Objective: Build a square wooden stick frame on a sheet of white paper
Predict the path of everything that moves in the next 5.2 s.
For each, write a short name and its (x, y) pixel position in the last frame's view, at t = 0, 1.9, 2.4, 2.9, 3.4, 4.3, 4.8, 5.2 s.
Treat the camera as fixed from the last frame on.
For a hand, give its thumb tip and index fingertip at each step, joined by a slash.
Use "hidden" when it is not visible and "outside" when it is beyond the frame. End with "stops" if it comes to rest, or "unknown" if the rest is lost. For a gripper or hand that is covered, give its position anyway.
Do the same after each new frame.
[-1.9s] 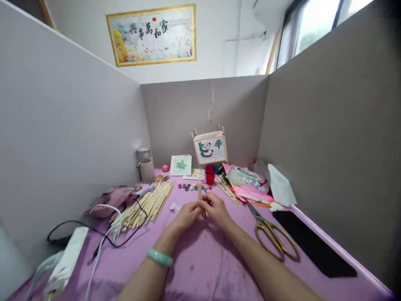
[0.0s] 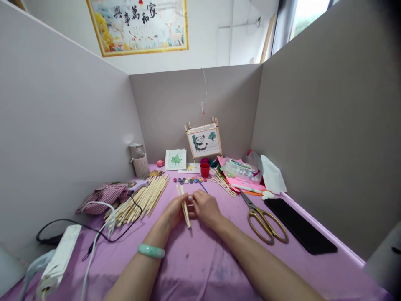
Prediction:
white paper sheet: (273, 175) (273, 175) (271, 164) (228, 176) (198, 211) (199, 198) (161, 190) (165, 196)
wooden stick: (185, 207) (190, 214) hidden hidden hidden hidden hidden hidden
wooden stick: (185, 207) (191, 214) hidden hidden hidden hidden hidden hidden
wooden stick: (185, 207) (193, 214) hidden hidden hidden hidden hidden hidden
left hand: (187, 193)/(191, 197) (198, 210)/(194, 209) (196, 211)/(197, 209) (215, 202)/(205, 175) (200, 188)/(198, 191) (177, 183)/(178, 182) (148, 183)/(155, 177) (156, 180)/(164, 177)
right hand: (193, 199)/(191, 201) (211, 194)/(216, 201) (267, 177)/(266, 177) (234, 163)/(230, 161) (197, 194)/(201, 192) unknown

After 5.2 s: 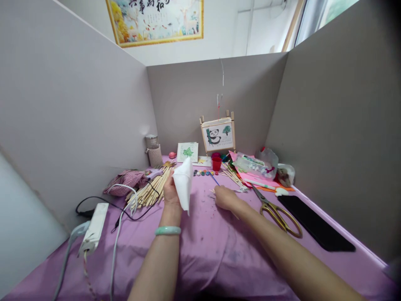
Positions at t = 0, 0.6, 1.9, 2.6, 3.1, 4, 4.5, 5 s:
white paper sheet: (184, 184) (207, 199) (205, 206) (215, 220) (215, 220) (215, 220) (210, 223) (213, 225)
wooden stick: hidden (266, 200) hidden (232, 202) (232, 189) (232, 213) (241, 237) (237, 249)
wooden stick: hidden (266, 200) hidden (232, 202) (232, 189) (232, 213) (241, 237) (237, 249)
wooden stick: hidden (266, 200) hidden (232, 202) (232, 189) (232, 213) (241, 237) (237, 249)
wooden stick: hidden (266, 200) hidden (232, 202) (232, 189) (232, 213) (241, 237) (237, 249)
left hand: (175, 169)/(181, 167) (199, 182)/(199, 186) (183, 209)/(177, 194) (226, 230)/(215, 210) (207, 216)/(200, 200) (211, 232)/(203, 212) (183, 240)/(186, 238) (183, 236)/(184, 241)
right hand: (219, 200)/(216, 196) (243, 181)/(245, 184) (230, 214)/(222, 215) (230, 180)/(224, 192) (223, 180)/(224, 181) (224, 211)/(221, 198) (243, 238)/(239, 237) (250, 246)/(245, 248)

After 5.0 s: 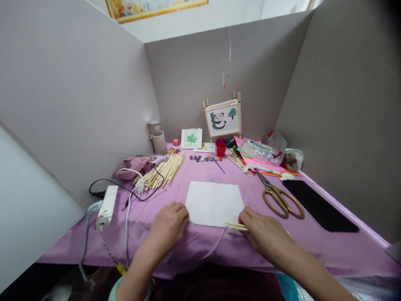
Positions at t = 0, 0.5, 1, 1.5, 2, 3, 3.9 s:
wooden stick: (237, 227) (233, 200) (225, 190) (222, 184) (209, 190) (197, 202) (197, 201)
wooden stick: (237, 227) (233, 200) (225, 190) (223, 184) (218, 187) (223, 180) (221, 190)
wooden stick: (237, 227) (233, 200) (225, 190) (223, 184) (218, 187) (223, 180) (221, 192)
wooden stick: (237, 227) (233, 200) (225, 190) (223, 184) (218, 187) (223, 180) (221, 190)
left hand: (186, 214)/(187, 219) (222, 216)/(213, 197) (196, 201)/(189, 187) (225, 190)/(220, 185) (211, 192)/(210, 194) (193, 198)/(193, 196) (186, 217)/(188, 220)
right hand: (250, 224)/(244, 226) (241, 199)/(239, 199) (231, 189)/(230, 187) (217, 165)/(217, 168) (213, 176)/(210, 183) (222, 184)/(226, 189) (224, 193)/(225, 192)

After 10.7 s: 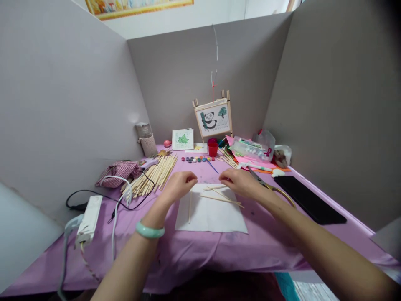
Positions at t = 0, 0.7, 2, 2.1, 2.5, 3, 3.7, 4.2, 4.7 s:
wooden stick: (226, 197) (226, 197) (216, 191) (215, 191) (216, 190) (219, 190) (204, 189) stops
left hand: (195, 181)/(198, 182) (188, 183)/(191, 182) stops
right hand: (223, 182)/(220, 183) (225, 182)/(224, 184) (220, 192)/(222, 193) (220, 192)/(222, 193) (222, 190)/(223, 191) (224, 185)/(224, 188) (206, 186)/(207, 187) (205, 186)/(206, 187) (207, 183)/(206, 184)

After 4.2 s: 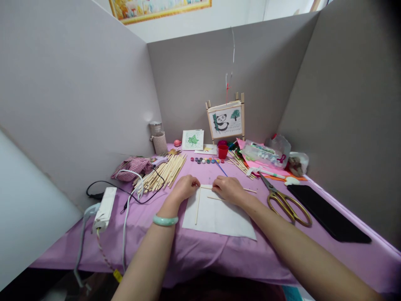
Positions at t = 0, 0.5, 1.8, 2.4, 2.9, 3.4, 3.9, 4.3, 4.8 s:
wooden stick: (219, 200) (219, 200) (216, 228) (218, 227) (218, 227) (221, 227) stops
wooden stick: (249, 191) (249, 191) (249, 191) (249, 191) (249, 191) (235, 186) (230, 185) (227, 184) (226, 183)
left hand: (196, 186)/(200, 187) (196, 186)/(200, 186) (196, 186)/(200, 187) (197, 186)/(200, 187) (197, 187)/(200, 187) (197, 186)/(200, 187) (194, 185)/(197, 185) (196, 186)/(197, 186) (200, 194)/(195, 196)
right hand: (213, 187)/(214, 188) (215, 184)/(215, 185) (228, 222)/(232, 225) (229, 225)/(232, 228) (228, 225)/(231, 228) (246, 183)/(244, 184) (239, 186)/(237, 188) (232, 190)/(231, 192) (231, 189)/(230, 192)

